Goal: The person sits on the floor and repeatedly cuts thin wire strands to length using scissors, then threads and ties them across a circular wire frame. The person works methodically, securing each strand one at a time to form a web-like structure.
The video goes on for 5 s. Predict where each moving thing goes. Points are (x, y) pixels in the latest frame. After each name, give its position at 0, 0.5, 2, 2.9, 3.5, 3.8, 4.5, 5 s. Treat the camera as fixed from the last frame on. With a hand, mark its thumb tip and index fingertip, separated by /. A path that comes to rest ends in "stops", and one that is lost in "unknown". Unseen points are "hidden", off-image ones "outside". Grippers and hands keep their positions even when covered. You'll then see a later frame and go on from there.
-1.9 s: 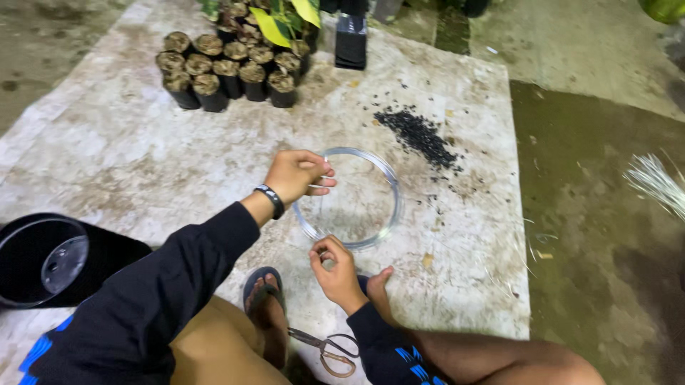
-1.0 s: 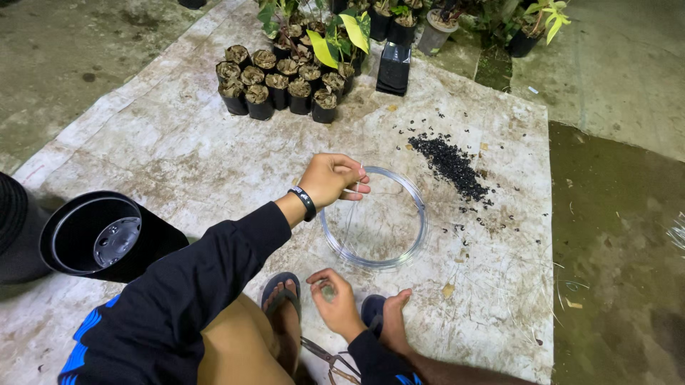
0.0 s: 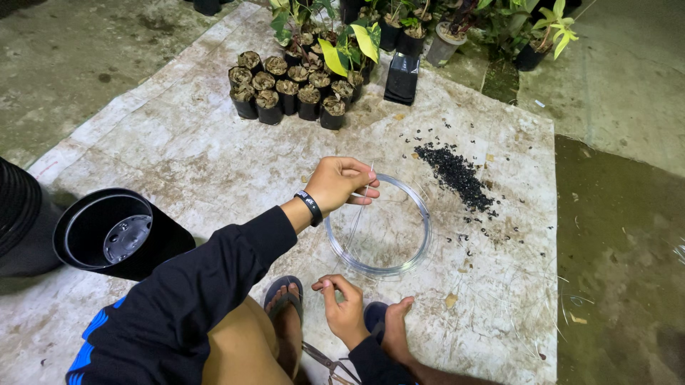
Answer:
thin wire strand: (356, 222) (359, 221) (367, 229) (410, 228) (410, 234) (410, 235) (414, 235) (415, 238)
left hand: (370, 174)/(373, 176) (374, 175)/(376, 177) (386, 190)/(388, 190) (408, 233)/(410, 234) (407, 238)/(407, 239) (406, 241)/(407, 241) (406, 240)/(410, 241) (407, 246)/(408, 248)
right hand: (324, 280)/(319, 282) (323, 281)/(318, 283) (324, 276)/(318, 276) (418, 225)/(414, 219) (414, 227)/(413, 227) (416, 231)/(412, 232) (418, 221)/(417, 226) (422, 217)/(421, 223)

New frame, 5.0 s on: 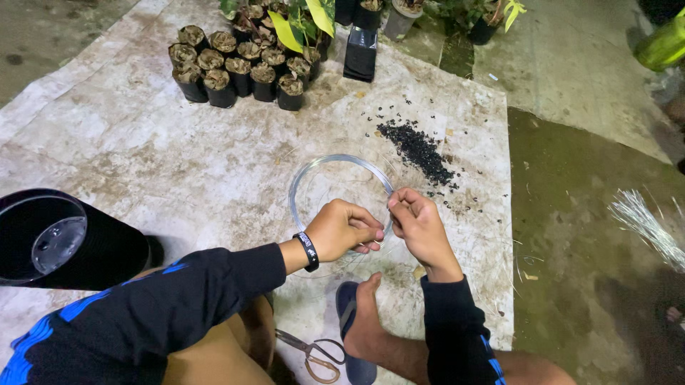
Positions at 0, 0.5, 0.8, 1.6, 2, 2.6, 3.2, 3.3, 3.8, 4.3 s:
thin wire strand: (386, 224) (387, 223) (387, 224) (348, 204) (346, 202) (362, 206) (348, 199) (345, 194) (347, 194) (355, 207)
left hand: (378, 233)/(380, 234) (377, 234)/(380, 232) (376, 234)/(380, 235) (348, 173)/(352, 176) (342, 167)/(346, 169) (361, 209)/(360, 211) (336, 161)/(339, 165) (328, 153)/(333, 157) (316, 141)/(319, 144) (350, 188)/(351, 190)
right hand: (392, 202)/(391, 208) (394, 197)/(394, 202) (395, 196)/(394, 200) (353, 229)/(345, 226) (350, 229)/(345, 229) (365, 215)/(358, 215) (354, 226)/(347, 225) (353, 227)/(347, 225) (357, 227)/(352, 228) (360, 223)/(353, 223)

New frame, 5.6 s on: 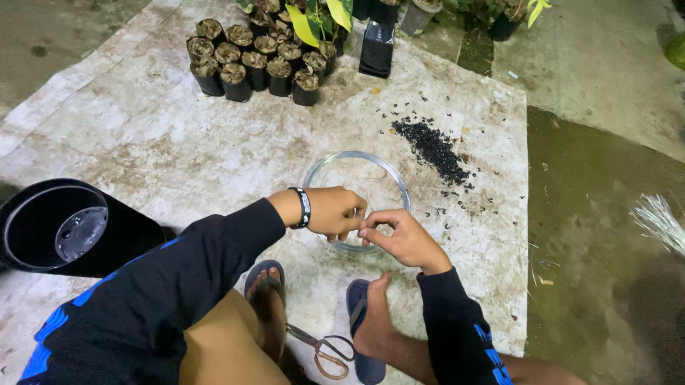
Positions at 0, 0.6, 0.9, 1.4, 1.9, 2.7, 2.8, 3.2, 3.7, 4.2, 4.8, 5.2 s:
thin wire strand: (362, 222) (367, 232) (369, 229) (369, 229) (366, 226) (383, 219) (383, 219) (378, 228) (375, 234) (377, 234) (375, 241) (377, 249)
left hand: (363, 224)/(353, 228) (366, 234)/(360, 240) (364, 231)/(357, 234) (367, 230)/(364, 234) (358, 224)/(353, 229) (357, 217)/(354, 223) (357, 217)/(352, 224) (354, 219)/(348, 227) (363, 227)/(358, 233) (371, 237)/(365, 238) (370, 241)/(366, 245) (368, 246)/(369, 259)
right hand: (363, 235)/(364, 239) (370, 238)/(370, 240) (374, 234)/(374, 235) (374, 233)/(374, 233) (373, 233)/(372, 229) (411, 223)/(419, 230) (411, 223)/(420, 230) (407, 240)/(419, 248) (393, 242)/(390, 229) (379, 240)/(380, 240) (379, 245)/(379, 242) (377, 251)/(376, 250)

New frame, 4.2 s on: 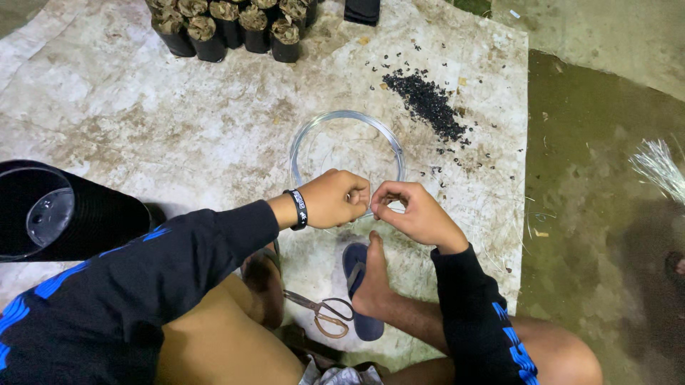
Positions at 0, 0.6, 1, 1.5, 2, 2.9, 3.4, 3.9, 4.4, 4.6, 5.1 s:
metal scissors: (318, 308) (318, 308) (318, 308) (318, 311) (315, 311) (379, 289) (373, 262) (375, 245) (374, 237) stops
thin wire strand: (370, 203) (368, 210) (370, 218) (365, 211) (364, 208) (371, 205) stops
left hand: (363, 207)/(357, 208) (363, 210)/(359, 214) (362, 216)/(363, 229) (355, 207)/(357, 218) (359, 213)/(356, 219) (363, 208)/(356, 211) (364, 206)/(358, 209) stops
right hand: (373, 209)/(374, 209) (373, 214)/(372, 211) (371, 221)/(370, 220) (328, 310)/(329, 284) (324, 319)/(326, 301) (387, 277)/(364, 280) (361, 268)/(361, 256) (358, 253)/(360, 242) (357, 247)/(358, 239) (359, 244)/(356, 241) (358, 240)/(356, 239)

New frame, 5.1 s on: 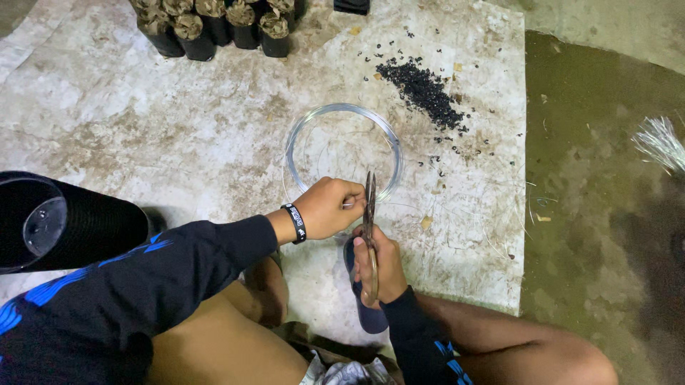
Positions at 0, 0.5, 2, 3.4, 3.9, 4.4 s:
metal scissors: (369, 233) (364, 224) (364, 231) (323, 305) stops
thin wire strand: (366, 200) (359, 192) (359, 200) (375, 196) (369, 178) (374, 186)
left hand: (363, 203)/(357, 207) (359, 194)/(355, 196) (357, 202)/(358, 202) (373, 189)/(372, 198) (369, 159)/(376, 171) (372, 165)/(378, 177)
right hand: (355, 238)/(353, 237) (352, 228)/(349, 242) (352, 241)/(352, 237) (331, 303)/(339, 295) (341, 238)/(345, 231) (360, 216)/(360, 206)

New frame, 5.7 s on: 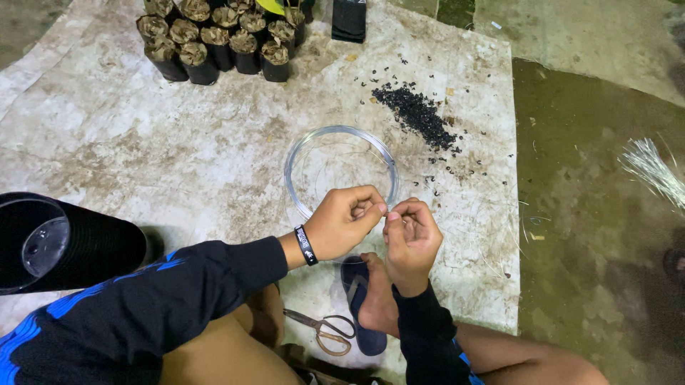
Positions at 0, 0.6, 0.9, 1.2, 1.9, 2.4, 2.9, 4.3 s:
thin wire strand: (386, 213) (394, 212) (432, 204) (488, 198) (360, 228) (362, 228) (379, 243) (352, 203)
left hand: (383, 208)/(382, 214) (385, 220)/(379, 222) (381, 220)/(376, 221) (380, 226)/(376, 225) (354, 225)/(353, 230) (354, 215)/(355, 228) (362, 203)/(364, 213) (352, 189)/(353, 193)
right hand: (391, 213)/(393, 214) (404, 211)/(404, 210) (510, 190)/(507, 200) (634, 180)/(622, 201) (556, 193)/(551, 197) (445, 238)/(439, 244) (397, 239)/(399, 238) (351, 213)/(344, 217)

